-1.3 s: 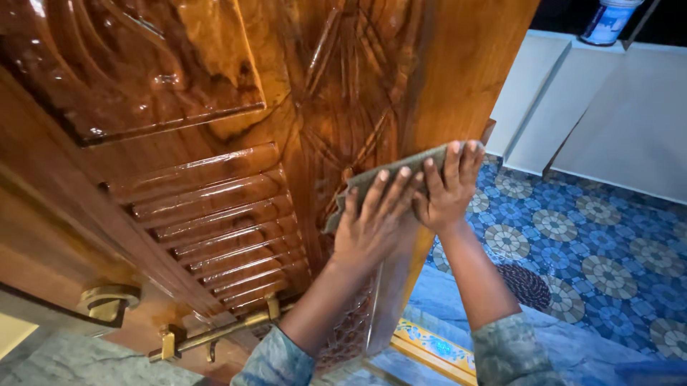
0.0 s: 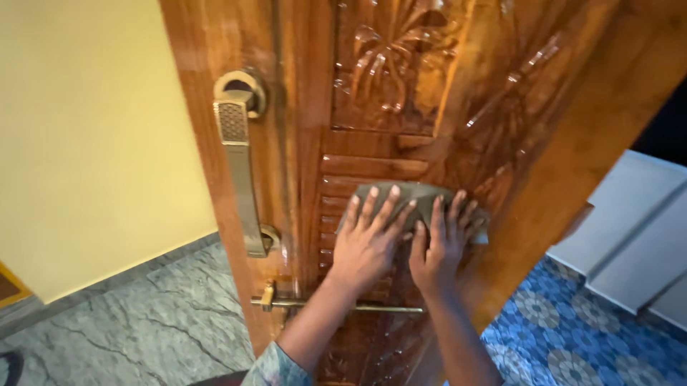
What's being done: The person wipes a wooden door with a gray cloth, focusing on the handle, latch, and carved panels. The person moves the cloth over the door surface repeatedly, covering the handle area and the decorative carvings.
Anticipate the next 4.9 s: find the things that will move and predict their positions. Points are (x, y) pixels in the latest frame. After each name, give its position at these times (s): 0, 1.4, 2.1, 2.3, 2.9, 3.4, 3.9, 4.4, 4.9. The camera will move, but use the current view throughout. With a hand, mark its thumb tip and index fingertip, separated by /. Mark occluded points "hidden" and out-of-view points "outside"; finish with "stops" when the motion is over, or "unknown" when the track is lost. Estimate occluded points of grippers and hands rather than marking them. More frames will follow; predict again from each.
gray cloth: (416, 206) (366, 279) (371, 217) (360, 174) (338, 211) (341, 266) (340, 279) (373, 223) (379, 260)
left hand: (400, 235)/(410, 203) (358, 319)/(347, 277) (368, 232)/(377, 190) (361, 202)/(365, 165) (338, 233)/(330, 208) (337, 290)/(332, 263) (338, 305)/(333, 271) (375, 244)/(368, 214) (368, 288)/(372, 258)
right hand: (418, 222)/(439, 196) (358, 299)/(378, 264) (355, 291)/(361, 269) (359, 227)/(373, 200) (342, 242)/(349, 217) (341, 294)/(346, 271) (346, 306)/(355, 279) (402, 244)/(396, 214) (400, 281)/(397, 258)

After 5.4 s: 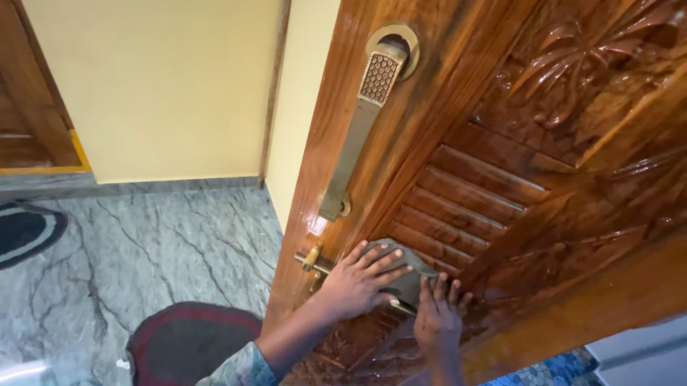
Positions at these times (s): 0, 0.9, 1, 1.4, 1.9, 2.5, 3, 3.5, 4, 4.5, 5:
gray cloth: (410, 273) (428, 233) (415, 237) (378, 254) (324, 239) (327, 249) (376, 268) (433, 291) (493, 242) (454, 252) (422, 276)
left hand: (395, 302)/(408, 265) (408, 240)/(409, 207) (393, 251)/(394, 218) (357, 271)/(356, 239) (311, 246)/(302, 216) (322, 273)/(309, 237) (380, 299)/(364, 256) (424, 324)/(431, 288) (473, 261)/(495, 225) (424, 268)/(443, 242) (392, 310)/(411, 272)
right hand: (426, 300)/(427, 278) (412, 248)/(428, 222) (398, 256)/(410, 229) (365, 280)/(371, 248) (326, 270)/(321, 237) (327, 283)/(327, 252) (382, 301)/(386, 274) (439, 320)/(445, 304) (484, 286)/(512, 264) (432, 265)/(455, 244) (402, 298)/(428, 273)

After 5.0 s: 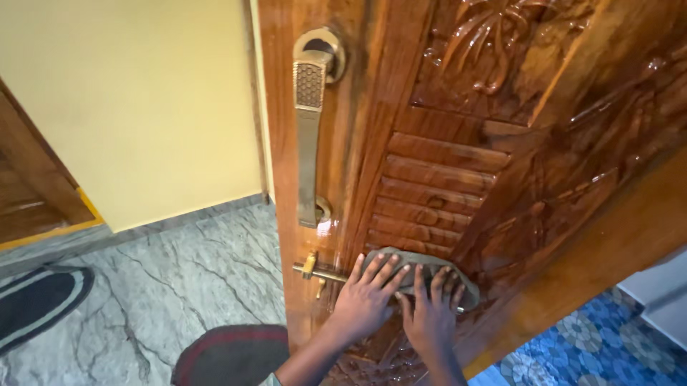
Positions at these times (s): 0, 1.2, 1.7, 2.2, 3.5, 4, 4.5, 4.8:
gray cloth: (416, 270) (436, 168) (407, 188) (375, 255) (316, 193) (313, 221) (298, 119) (299, 167)
left hand: (392, 310)/(404, 268) (433, 190)/(432, 142) (400, 211)/(402, 177) (370, 280)/(366, 248) (324, 222)/(308, 191) (301, 237)/(296, 216) (286, 105)/(264, 62) (293, 162)/(287, 130)
right hand: (400, 296)/(421, 266) (436, 203)/(475, 178) (398, 215)/(414, 184) (376, 274)/(373, 251) (332, 212)/(332, 205) (315, 252)/(325, 228) (359, 230)/(373, 208) (359, 228)/(379, 204)

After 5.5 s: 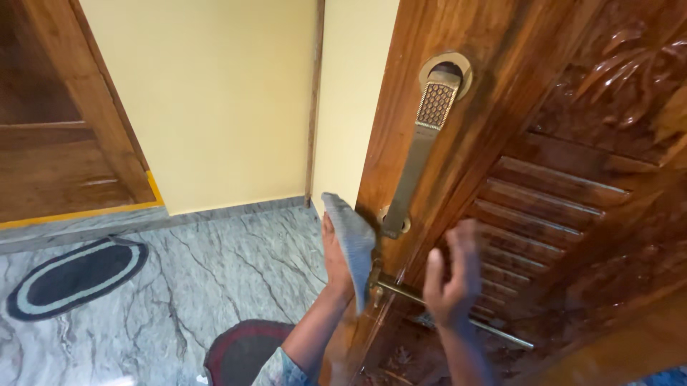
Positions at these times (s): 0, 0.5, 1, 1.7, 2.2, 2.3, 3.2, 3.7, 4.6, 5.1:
gray cloth: (352, 244) (464, 163) (443, 183) (417, 223) (422, 255) (438, 254) (568, 171) (506, 245) (610, 258) outside
left hand: (366, 236)/(352, 214) (449, 174)/(423, 137) (416, 207)/(420, 182) (398, 259)/(396, 237) (401, 287)/(395, 270) (409, 278)/(401, 278) (526, 198)/(539, 165) (480, 267)/(481, 243) (556, 295)/(573, 260) (685, 261)/outside
right hand: (436, 250)/(450, 227) (525, 192)/(530, 179) (414, 172)/(415, 147) (403, 223)/(406, 198) (419, 268)/(428, 243) (434, 267)/(452, 241) (548, 189)/(589, 156) (494, 263)/(520, 237) (595, 272)/(636, 242) outside

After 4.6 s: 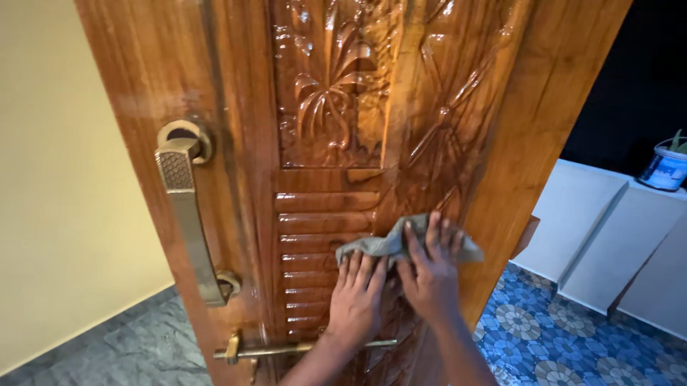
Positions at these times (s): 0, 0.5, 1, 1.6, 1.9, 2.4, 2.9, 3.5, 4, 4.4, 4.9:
gray cloth: (403, 241) (453, 178) (455, 247) (420, 314) (413, 311) (375, 310) (379, 335) (339, 182) (336, 251) (326, 299) (336, 216)
left hand: (384, 288)/(383, 254) (435, 226)/(436, 189) (440, 280)/(444, 250) (416, 347)/(410, 318) (416, 342)/(403, 320) (373, 330)/(371, 312) (335, 327)/(332, 317) (321, 209)/(298, 180) (317, 274)/(296, 254) (294, 329)/(288, 296) (286, 229)/(285, 201)
right hand: (398, 257)/(408, 224) (449, 193)/(474, 154) (458, 255)/(478, 227) (419, 330)/(442, 302) (442, 330)/(437, 305) (417, 326)/(410, 314) (423, 275)/(422, 264) (333, 201)/(354, 172) (328, 266)/(349, 239) (325, 314)/(346, 284) (338, 222)/(382, 190)

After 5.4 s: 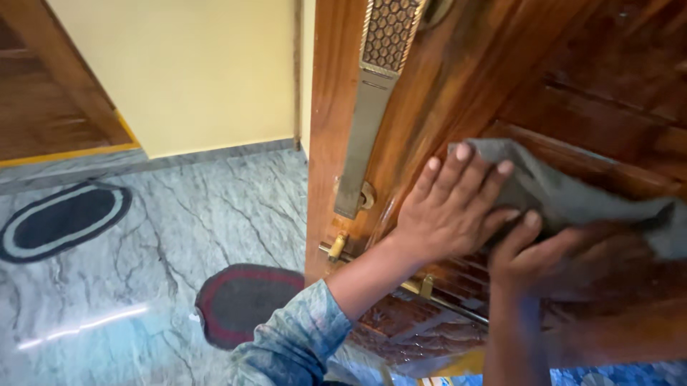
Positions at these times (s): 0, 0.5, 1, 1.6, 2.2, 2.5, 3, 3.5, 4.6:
gray cloth: (553, 198) (439, 249) (429, 269) (486, 133) (458, 171) (438, 217) (482, 241) (650, 145) (640, 201)
left hand: (510, 209)/(501, 160) (407, 262)/(386, 231) (416, 284)/(385, 244) (487, 145)/(421, 56) (448, 175)/(387, 120) (449, 228)/(422, 179) (469, 245)/(452, 196) (604, 146)/(672, 88) (589, 214)/(637, 178)
right hand: (529, 218)/(614, 214) (424, 251)/(470, 232) (412, 296)/(457, 264) (449, 191)/(509, 154) (447, 211)/(467, 177) (438, 259)/(459, 237) (476, 290)/(531, 270) (681, 171)/outside (634, 203)/outside

